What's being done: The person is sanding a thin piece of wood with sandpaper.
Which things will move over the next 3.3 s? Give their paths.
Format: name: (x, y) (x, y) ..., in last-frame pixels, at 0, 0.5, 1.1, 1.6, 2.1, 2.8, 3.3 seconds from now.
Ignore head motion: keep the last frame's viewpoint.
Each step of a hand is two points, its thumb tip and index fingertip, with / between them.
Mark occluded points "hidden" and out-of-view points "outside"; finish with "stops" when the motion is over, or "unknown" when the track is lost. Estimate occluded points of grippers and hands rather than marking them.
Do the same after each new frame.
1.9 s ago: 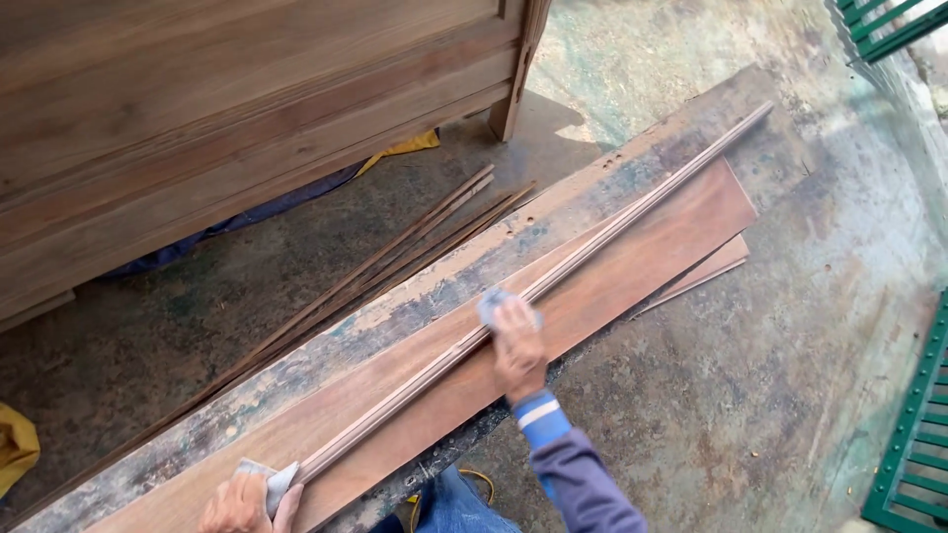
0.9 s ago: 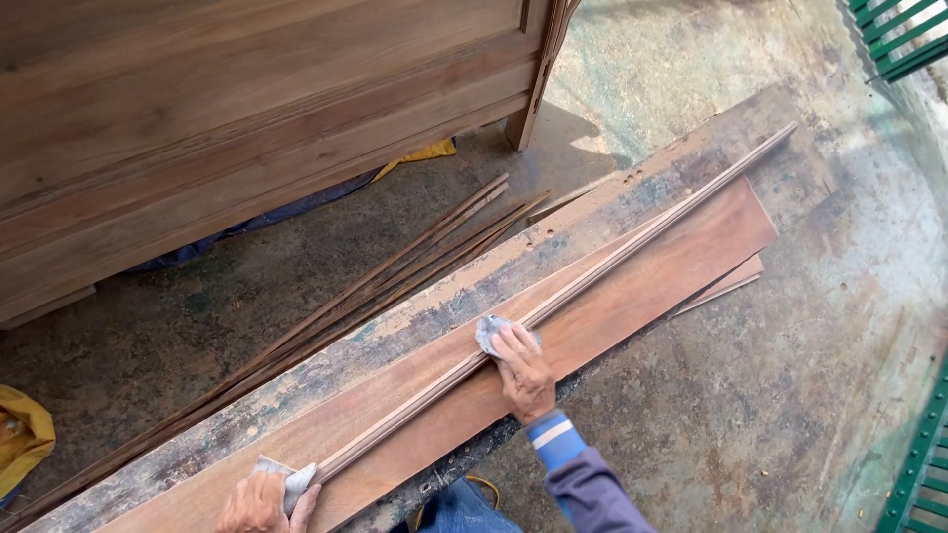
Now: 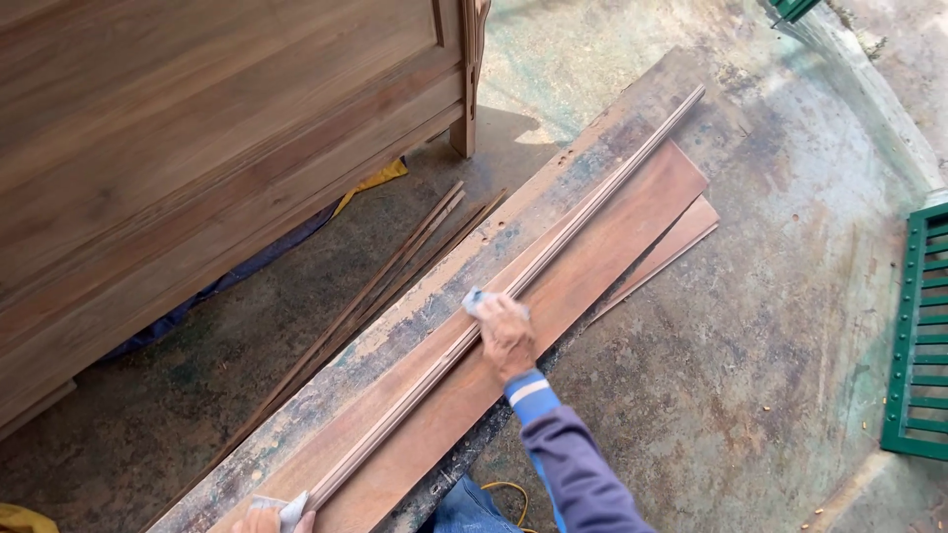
long thin grooved wooden strip: (452, 357) (439, 362) (495, 322) (483, 340) (469, 371) (460, 355) (467, 347)
small crumpled blue-grey sandpaper: (478, 303) (457, 331) (559, 254) (592, 223) (586, 240) hidden hidden
folded grey sandpaper sheet: (284, 509) (348, 414) (398, 384) (410, 373) (426, 385) stops
left hand: (321, 491)/(294, 487) (392, 432)/(364, 406) (437, 399)/(415, 380) (443, 387)/(429, 375) (457, 398)/(448, 380) (442, 378)/(434, 365) (456, 377)/(447, 361)
right hand: (482, 313)/(477, 306) (460, 347)/(457, 328) (561, 274)/(559, 255) (598, 242)/(594, 225) (586, 260)/(587, 244) unknown

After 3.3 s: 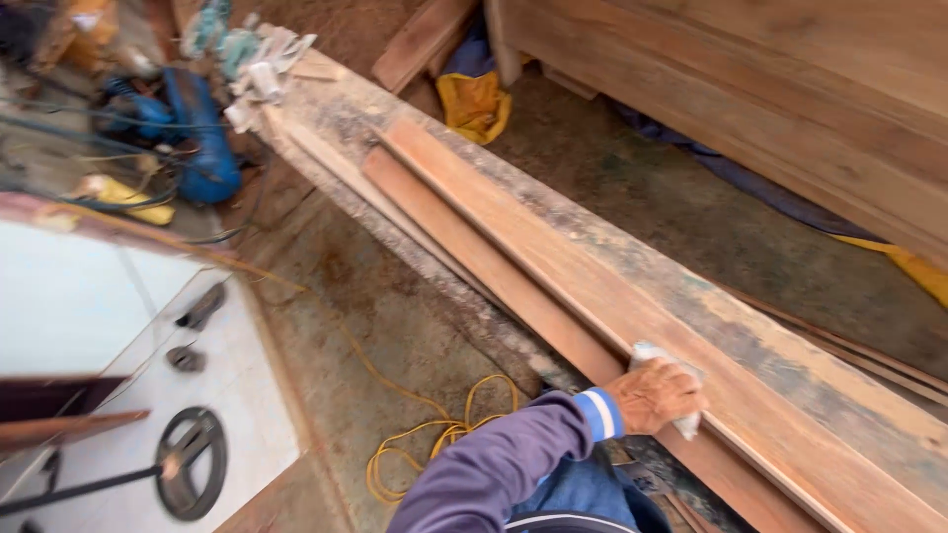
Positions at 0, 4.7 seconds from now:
long thin grooved wooden strip: (718, 429) outside
right hand: (892, 457)/(905, 435) outside

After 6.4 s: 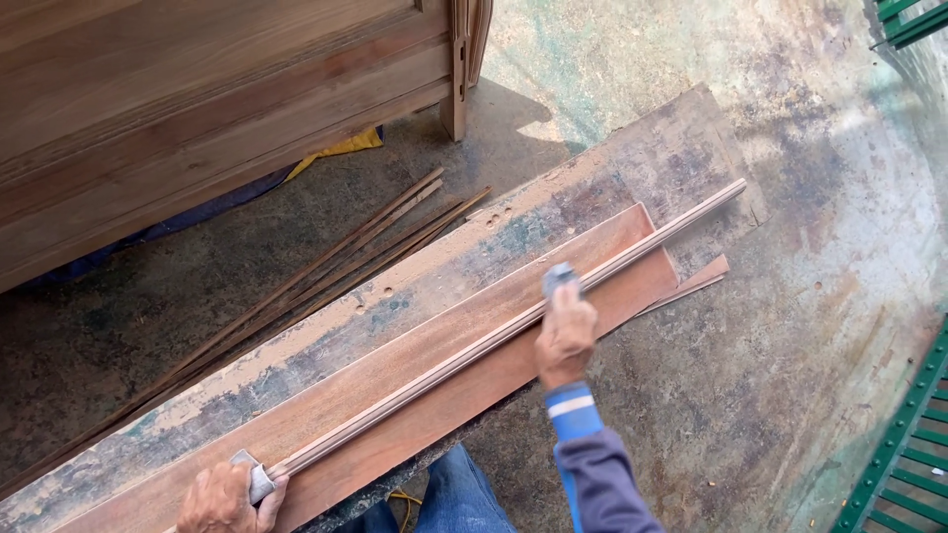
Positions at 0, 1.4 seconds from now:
small crumpled blue-grey sandpaper: (560, 281) (600, 263)
right hand: (544, 310)/(554, 294) (585, 290)/(595, 275)

